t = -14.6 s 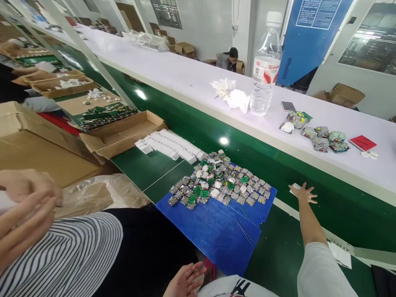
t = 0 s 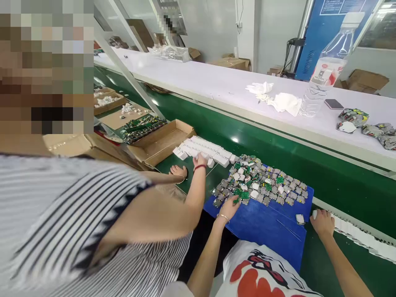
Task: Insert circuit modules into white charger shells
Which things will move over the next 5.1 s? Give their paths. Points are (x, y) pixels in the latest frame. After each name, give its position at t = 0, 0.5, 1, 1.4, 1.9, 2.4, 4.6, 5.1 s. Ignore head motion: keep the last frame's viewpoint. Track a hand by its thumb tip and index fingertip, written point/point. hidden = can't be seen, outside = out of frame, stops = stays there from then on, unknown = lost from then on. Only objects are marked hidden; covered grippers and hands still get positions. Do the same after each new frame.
row of four white charger shells: hidden (214, 162) (212, 157) (215, 162) (213, 160) (277, 206) hidden hidden
circuit module with white pad: (300, 219) (300, 219) (300, 219) (299, 218) (309, 225) (309, 210) (336, 242) (318, 232)
left hand: (239, 203)/(239, 196) (230, 164)/(226, 165) (227, 161)/(215, 154) (231, 162)/(216, 156) (228, 159)/(213, 155) (257, 195)/(276, 197) unknown
right hand: (313, 215)/(317, 210) (314, 218)/(313, 213) (303, 214)/(309, 211) (297, 220)/(301, 214) (308, 225)/(315, 223) (307, 220)/(313, 203) (333, 236)/(322, 224) (305, 204)/(309, 196)

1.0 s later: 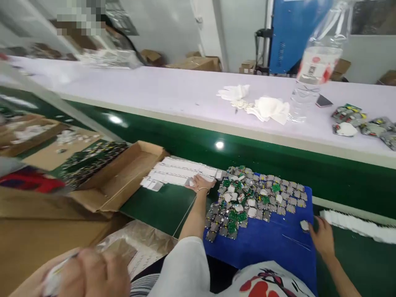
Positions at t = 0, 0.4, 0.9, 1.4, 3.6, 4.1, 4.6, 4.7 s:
row of four white charger shells: (194, 181) (199, 185) (195, 186) (293, 260) hidden hidden (308, 269) (308, 269)
circuit module with white pad: (304, 225) (305, 225) (318, 232) (331, 251) (376, 294) (348, 277) (326, 263) (327, 264)
left hand: (214, 182)/(197, 175) (218, 180)/(199, 178) (214, 180)/(194, 179) (262, 247)/(287, 243) unknown
right hand: (309, 222)/(313, 215) (304, 228)/(305, 220) (317, 234)/(322, 228) (332, 263)/(333, 238) (373, 286)/(351, 265) (309, 211)/(311, 200) (301, 206)/(300, 199) (300, 209)/(300, 204)

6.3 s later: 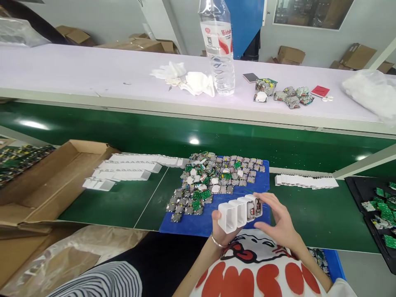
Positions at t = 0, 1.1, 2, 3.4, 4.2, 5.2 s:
row of four white charger shells: (240, 212) (223, 227) (231, 212) (230, 212) (230, 217) (214, 249)
circuit module with white pad: (258, 206) (240, 219) hidden hidden hidden (231, 234)
grey circuit module: (251, 210) (232, 224) hidden hidden hidden (224, 242)
grey circuit module: hidden (253, 182) (240, 215) (232, 212) (232, 218) (217, 250)
left hand: (221, 210)/(240, 197) (204, 229)/(215, 222) (214, 211)/(231, 202) (214, 208)/(232, 202) (215, 215)/(232, 207) (193, 258)/(208, 239)
right hand: (256, 219)/(256, 195) (251, 187)/(250, 180) (243, 223)/(241, 207) (237, 219)/(232, 204) (236, 229)/(231, 207) (250, 176)/(251, 169)

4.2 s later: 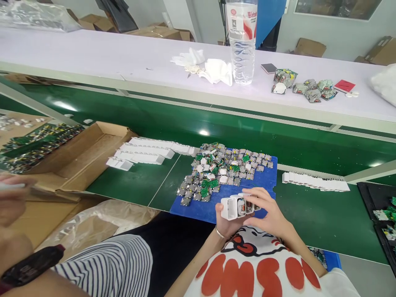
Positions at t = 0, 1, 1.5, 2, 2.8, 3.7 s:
row of four white charger shells: (239, 206) (222, 233) (232, 228) (240, 210) (242, 211) (243, 213)
circuit module with white pad: hidden (239, 222) (248, 220) (256, 207) hidden hidden
grey circuit module: hidden (231, 228) (241, 225) (248, 209) hidden hidden
grey circuit module: (241, 207) (224, 235) (234, 230) (240, 211) hidden hidden
grey circuit module: hidden (259, 168) (266, 182) (270, 183) (242, 217) (243, 219)
left hand: (224, 202)/(241, 197) (202, 239)/(216, 224) (215, 228)/(227, 221) (224, 208)/(239, 204) (228, 210)/(240, 203) (231, 212)/(243, 203)
right hand: (245, 218)/(242, 196) (258, 170)/(259, 164) (267, 183)/(268, 176) (269, 184)/(275, 178) (252, 224)/(247, 207) (252, 228)/(247, 210)

